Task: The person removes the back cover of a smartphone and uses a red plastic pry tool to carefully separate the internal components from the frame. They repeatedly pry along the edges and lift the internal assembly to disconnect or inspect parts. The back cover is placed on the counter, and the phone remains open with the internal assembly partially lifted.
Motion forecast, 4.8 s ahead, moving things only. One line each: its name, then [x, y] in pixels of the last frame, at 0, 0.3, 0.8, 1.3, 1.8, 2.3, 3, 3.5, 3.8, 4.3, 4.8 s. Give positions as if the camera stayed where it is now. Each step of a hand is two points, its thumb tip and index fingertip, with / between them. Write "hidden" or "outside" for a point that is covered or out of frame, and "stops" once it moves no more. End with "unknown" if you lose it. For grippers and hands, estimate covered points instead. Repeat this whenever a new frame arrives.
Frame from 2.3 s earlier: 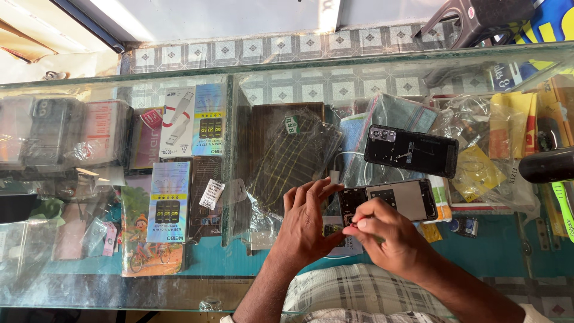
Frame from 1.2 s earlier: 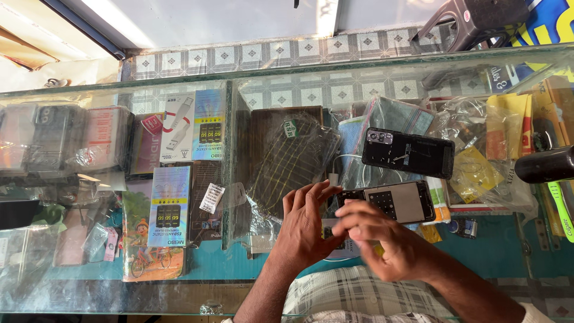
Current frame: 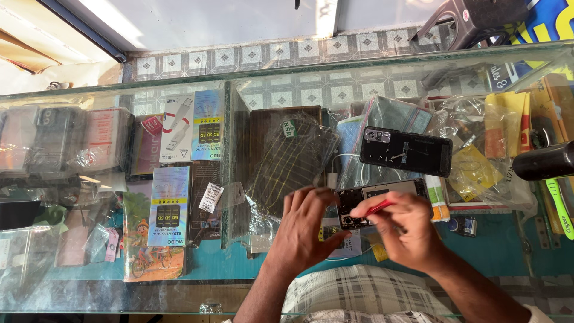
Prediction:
red precision screwdriver: [377, 208] [444, 189] [484, 181] [471, 183] [447, 188] [446, 190] [456, 197] [410, 224] [408, 226] [396, 228] [392, 227]
opened smartphone with exposed battery: [382, 204] [382, 203] [382, 203] [382, 203] [382, 203] [382, 203] [365, 209] [346, 214] stops
left hand: [346, 238]/[333, 204] [342, 226]/[338, 231] [346, 231]/[331, 225] [339, 221]/[328, 222] [330, 206]/[329, 205] [371, 154]/[377, 135] [361, 234]/[364, 204] [345, 241]/[345, 210] stops
right hand: [374, 218]/[385, 194] [428, 197]/[467, 168] [465, 192]/[518, 166] [457, 193]/[505, 161] [442, 201]/[466, 159] [439, 202]/[464, 160] [447, 206]/[490, 182] [404, 235]/[428, 219] [400, 235]/[419, 220] [386, 237]/[395, 220] [388, 241]/[403, 224]

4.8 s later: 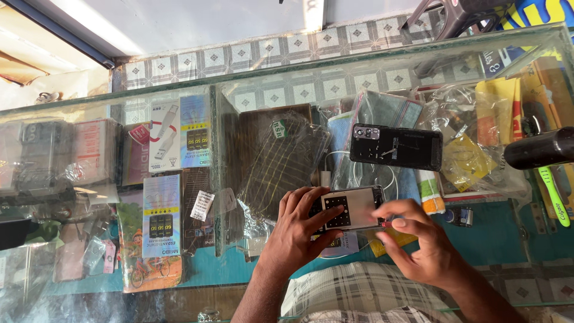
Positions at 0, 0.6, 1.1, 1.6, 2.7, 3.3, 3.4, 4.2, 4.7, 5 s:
red precision screwdriver: [387, 223] [393, 219] [394, 212] [393, 214] [377, 214] [381, 191] [399, 158] [415, 209] [410, 212] [403, 219]
right hand: [385, 237]/[397, 220] [388, 226]/[398, 210] [387, 224]/[403, 203] [389, 224]/[403, 208] [382, 221]/[386, 212] [387, 197]/[394, 191] [396, 169]/[405, 161] [410, 218]/[432, 194] [408, 224]/[421, 201] [398, 232]/[412, 216]

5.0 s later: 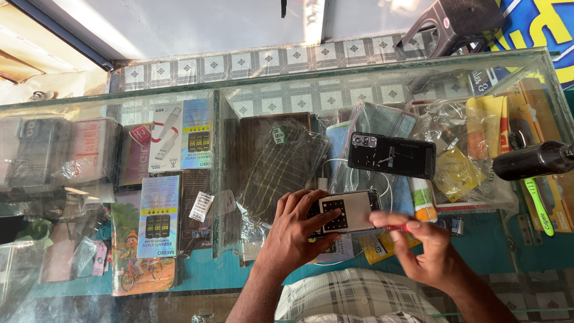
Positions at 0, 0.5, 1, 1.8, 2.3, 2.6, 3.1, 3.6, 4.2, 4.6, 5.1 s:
red precision screwdriver: [397, 227] [395, 223] [395, 229] [393, 223] [410, 218] [380, 228] [374, 227] [399, 163] [405, 206] [399, 209] [393, 215]
right hand: [392, 240]/[406, 223] [384, 235]/[404, 214] [392, 240]/[406, 224] [386, 230]/[403, 212] [405, 226]/[417, 198] [384, 234]/[385, 223] [382, 231]/[388, 223] [399, 169]/[400, 155] [400, 215]/[421, 191] [393, 218]/[410, 199] [388, 226]/[403, 210]

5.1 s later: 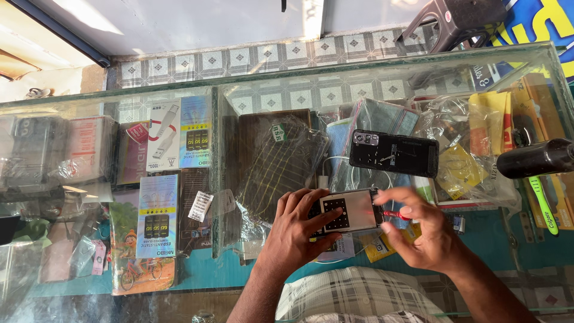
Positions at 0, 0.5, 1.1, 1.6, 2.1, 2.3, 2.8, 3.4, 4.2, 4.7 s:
red precision screwdriver: [395, 214] [398, 202] [395, 205] [411, 199] [374, 217] [371, 214] [408, 156] [406, 189] [359, 235] [353, 249]
right hand: [389, 224]/[405, 208] [387, 208]/[400, 189] [381, 217]/[405, 195] [402, 208]/[418, 180] [380, 215]/[386, 212] [381, 214]/[386, 207] [402, 159]/[405, 147] [392, 195]/[423, 174] [385, 201]/[373, 193] [362, 235]/[356, 229]

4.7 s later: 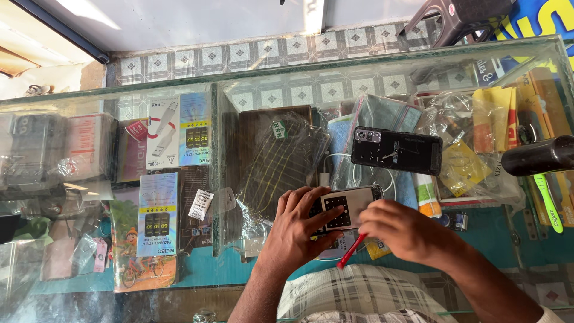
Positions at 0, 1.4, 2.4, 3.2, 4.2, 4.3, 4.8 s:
red precision screwdriver: [354, 247] [398, 191] [394, 196] [405, 190] [393, 173] [410, 160] [422, 174]
right hand: [364, 232]/[357, 227] [381, 201]/[399, 185] [377, 202]/[392, 179] [397, 198]/[406, 167] [386, 173]/[396, 169] [404, 158]/[411, 148] [411, 175]/[427, 158]

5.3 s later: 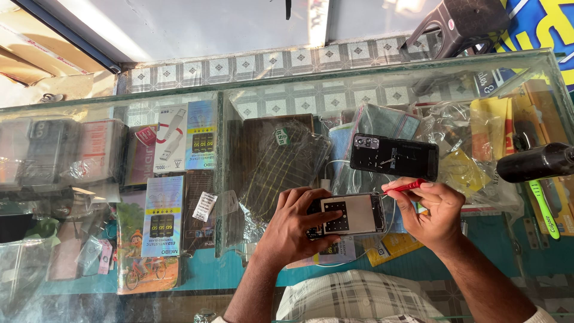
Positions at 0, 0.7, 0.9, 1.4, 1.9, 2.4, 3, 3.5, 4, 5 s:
red precision screwdriver: [403, 188] [388, 192] [387, 183] [383, 190] [384, 189] [386, 194] [386, 194] [380, 197] [419, 160] [397, 190]
right hand: [390, 191]/[418, 178] [386, 201]/[396, 184] [381, 191]/[392, 167] [378, 197]/[386, 178] [379, 194]/[384, 172] [385, 203]/[393, 180] [378, 200]/[386, 197] [376, 197]/[386, 190] [413, 169]/[409, 157] [386, 196]/[405, 186]

